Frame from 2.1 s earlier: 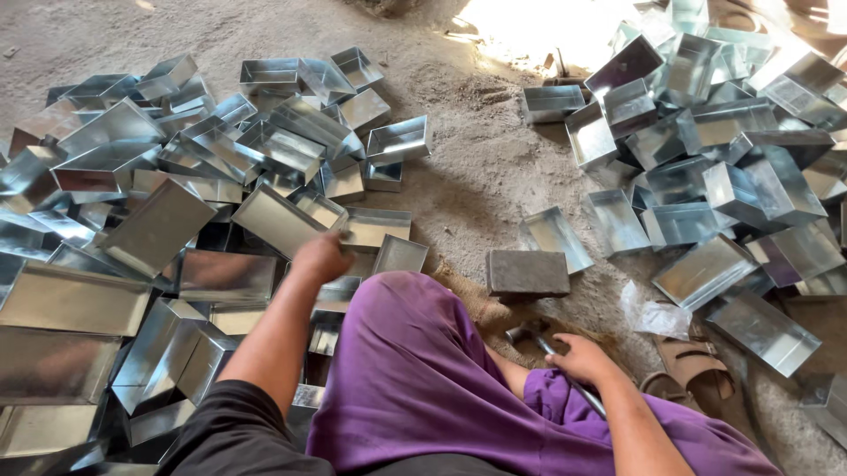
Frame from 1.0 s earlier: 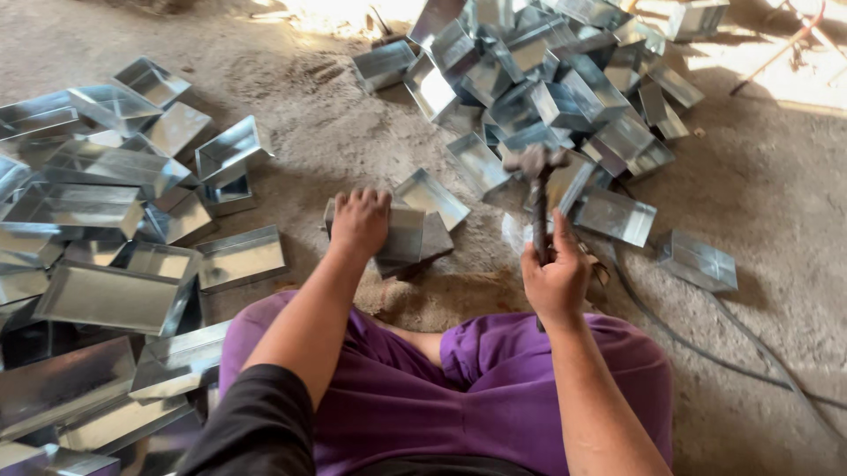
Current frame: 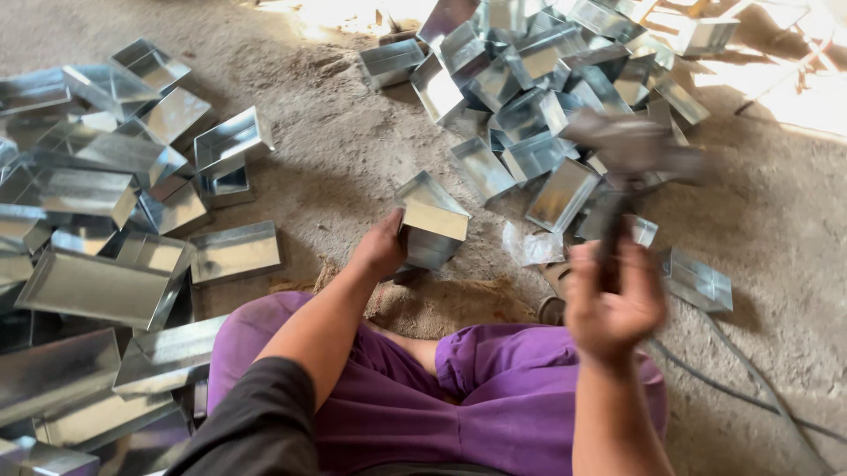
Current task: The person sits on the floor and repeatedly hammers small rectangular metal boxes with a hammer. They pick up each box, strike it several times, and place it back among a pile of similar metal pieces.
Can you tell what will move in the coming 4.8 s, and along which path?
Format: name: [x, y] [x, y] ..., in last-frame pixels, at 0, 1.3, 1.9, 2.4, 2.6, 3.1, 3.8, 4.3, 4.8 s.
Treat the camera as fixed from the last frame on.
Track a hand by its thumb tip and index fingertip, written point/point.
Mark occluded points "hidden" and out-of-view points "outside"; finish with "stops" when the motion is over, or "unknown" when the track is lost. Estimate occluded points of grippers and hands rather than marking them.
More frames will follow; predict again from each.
ball-peen hammer: [619, 185] [461, 238] [477, 237] [468, 244] [455, 251] [683, 272] [467, 236] [467, 243] [477, 232]
rectangular sheet-metal box: [430, 235] [391, 231] [393, 244] [390, 234] [390, 228] [375, 249] [381, 250] [389, 230] [389, 229]
left hand: [402, 225]/[406, 213] [390, 224]/[400, 218] [395, 220]/[395, 215] [387, 272]/[395, 201] [385, 267]/[390, 198] [378, 241]/[356, 226] [386, 253]/[365, 211] [380, 268]/[390, 199] [415, 229]/[381, 187]
right hand: [586, 246]/[611, 223] [470, 272]/[478, 249] [481, 273]/[490, 251] [480, 277]/[481, 253] [472, 279]/[476, 255] [557, 272]/[572, 255] [477, 271]/[486, 249] [481, 270]/[482, 243] [484, 271]/[490, 248]

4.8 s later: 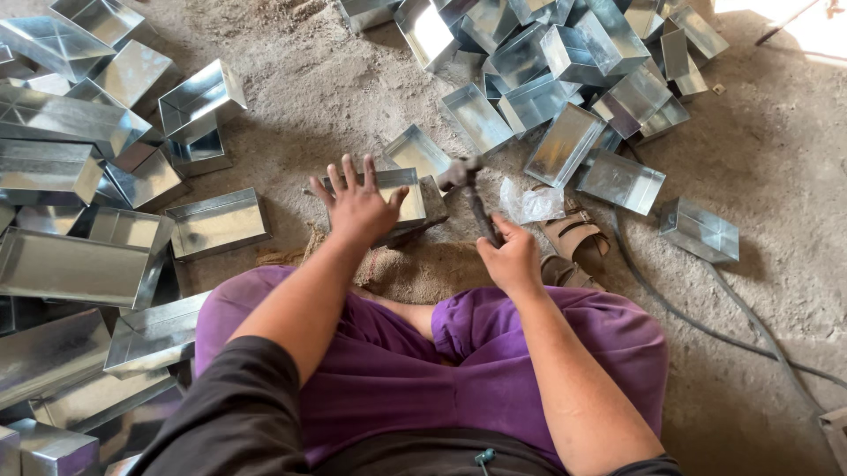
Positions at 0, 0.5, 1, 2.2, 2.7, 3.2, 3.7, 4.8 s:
ball-peen hammer: [474, 198] [486, 202] [555, 167] [445, 142] [497, 160] [461, 199] [484, 189] [450, 197]
rectangular sheet-metal box: [380, 198] [382, 211] [383, 193] [431, 204] [414, 198] [378, 198] [383, 205] [354, 217]
left hand: [407, 197]/[368, 153] [360, 189]/[368, 176] [389, 186]/[396, 179] [403, 193]/[405, 177] [388, 189]/[393, 170] [386, 191]/[400, 178] [398, 223]/[373, 168] [357, 211]/[334, 192]
right hand: [482, 240]/[488, 215] [484, 235]/[491, 214] [524, 220]/[530, 204] [465, 200]/[472, 168] [497, 212]/[504, 188] [475, 232]/[483, 214] [486, 229]/[498, 208] [457, 230]/[456, 226]

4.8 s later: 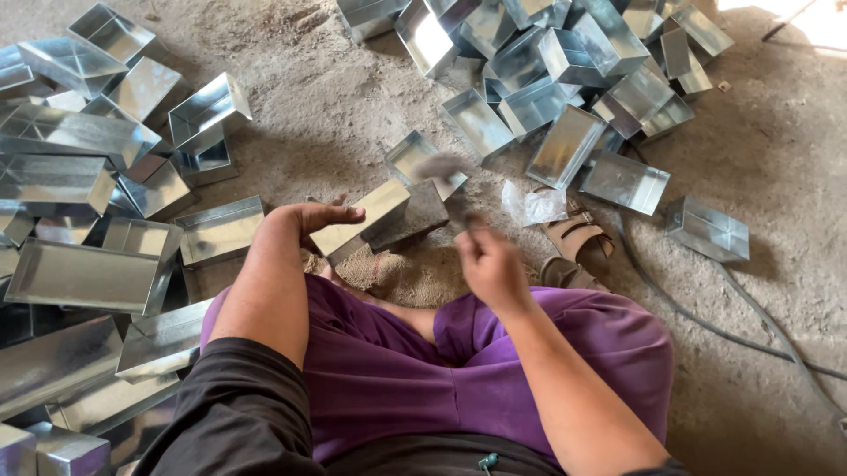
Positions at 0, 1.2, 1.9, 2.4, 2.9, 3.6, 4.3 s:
ball-peen hammer: [454, 198] [453, 215] [454, 275] [462, 303] [456, 290] [469, 264] [468, 266]
rectangular sheet-metal box: [360, 221] [379, 203] [384, 203] [394, 253] outside hidden hidden
left hand: [362, 214]/[340, 196] [382, 243]/[373, 167] [386, 183]/[338, 128] [384, 285]/[400, 219] [465, 12]/outside [208, 297]/[178, 282] [256, 295]/[238, 292]
right hand: [461, 231]/[460, 227] [469, 250]/[475, 225] [464, 289]/[463, 278] [455, 289]/[467, 278] [458, 289]/[462, 266] [469, 276]/[471, 249] [472, 281]/[475, 278]

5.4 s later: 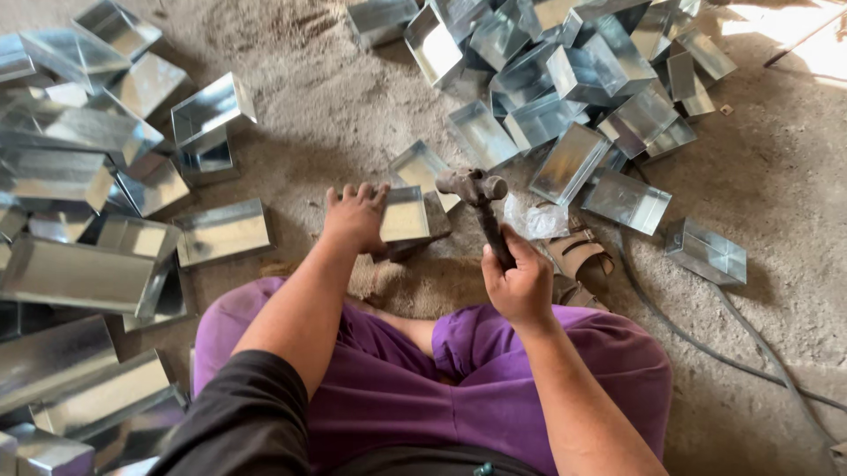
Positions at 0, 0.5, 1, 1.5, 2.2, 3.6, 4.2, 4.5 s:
ball-peen hammer: [484, 212] [493, 211] [487, 190] [486, 218] [697, 254] [517, 200] [819, 245] [456, 217]
rectangular sheet-metal box: [386, 216] [388, 221] [390, 225] [397, 225] [397, 238] [414, 191] [369, 230] [376, 227]
left hand: [386, 257]/[384, 182] [384, 263]/[391, 188] [387, 262]/[395, 190] [393, 263]/[395, 189] [397, 222]/[368, 204] [429, 233]/[398, 161] [388, 220]/[374, 206] [388, 220]/[371, 205]
right hand: [490, 248]/[495, 228] [498, 247]/[504, 226] [487, 229]/[492, 215] [493, 247]/[488, 235] [524, 253]/[527, 232] [507, 243]/[516, 216] [690, 249]/[672, 247] [472, 239]/[473, 236]

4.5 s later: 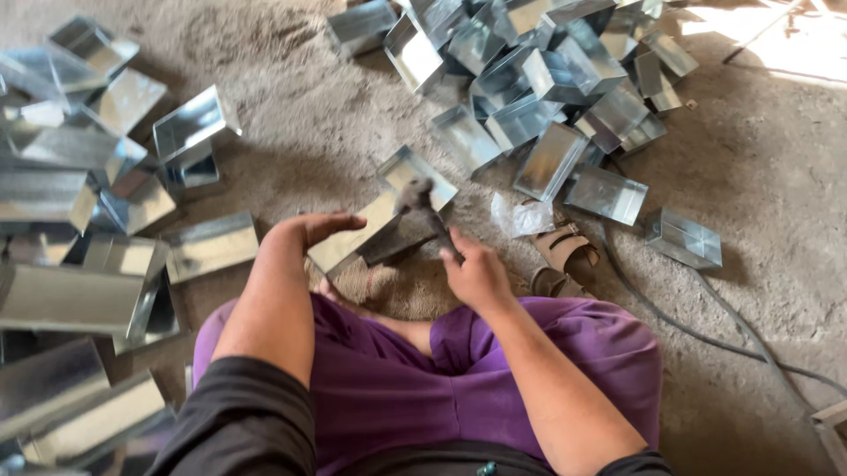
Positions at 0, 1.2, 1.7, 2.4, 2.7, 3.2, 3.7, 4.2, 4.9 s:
ball-peen hammer: [433, 219] [484, 211] [717, 239] [516, 207] [493, 215] [473, 230] [428, 241] [431, 255] [456, 261]
rectangular sheet-metal box: [355, 231] [393, 224] [433, 217] [420, 229] [391, 242] [376, 204] [374, 205] [372, 212] [378, 223]
left hand: [366, 227]/[348, 213] [369, 205]/[369, 200] [404, 220]/[400, 200] [399, 220]/[390, 195] [409, 221]/[400, 175] [344, 201]/[346, 204] [343, 198]/[344, 205] [347, 213]/[344, 208] [355, 211]/[353, 201]
right hand: [449, 240]/[450, 238] [480, 242]/[485, 237] [773, 231]/[723, 229] [504, 249]/[506, 229] [489, 254]/[496, 232] [471, 271]/[485, 240] [444, 275]/[448, 239] [447, 289]/[449, 262] [456, 286]/[455, 283]

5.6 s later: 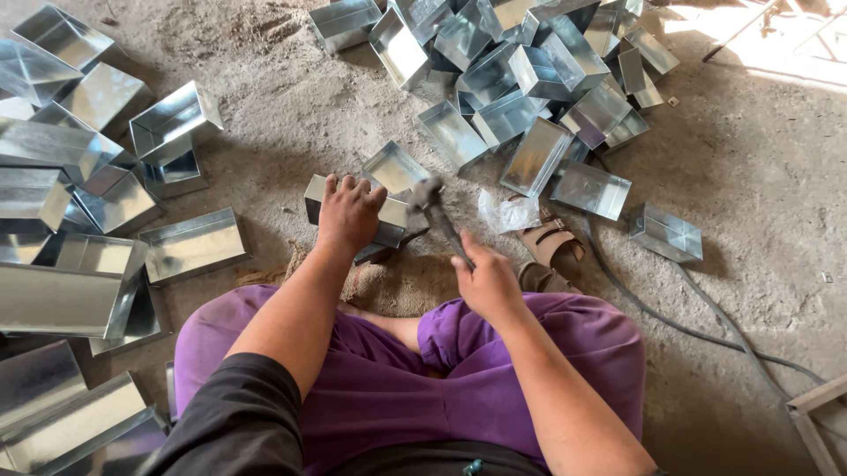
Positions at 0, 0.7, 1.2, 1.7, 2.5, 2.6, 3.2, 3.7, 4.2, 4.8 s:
ball-peen hammer: [441, 219] [719, 197] [463, 172] [447, 218] [481, 200] [480, 202] [437, 205] [434, 213] [424, 230] [480, 199]
rectangular sheet-metal box: [360, 212] [412, 214] [406, 215] [371, 211] [380, 217] [379, 216] [375, 224] [374, 225] [356, 212] [346, 239]
left hand: [369, 201]/[376, 197] [387, 200]/[388, 189] [385, 203]/[389, 187] [378, 207]/[389, 200] [395, 235]/[367, 183] [389, 254]/[366, 183] [375, 264]/[373, 191] [369, 265]/[372, 191] [356, 252]/[349, 178] [358, 235]/[331, 199]
right hand: [460, 248]/[469, 217] [638, 216]/[681, 168] [469, 219]/[483, 193] [459, 249]/[468, 229] [481, 238]/[488, 221] [481, 239]/[486, 222] [451, 235]/[458, 218] [446, 239]/[454, 222] [445, 256]/[447, 241] [480, 237]/[482, 227]

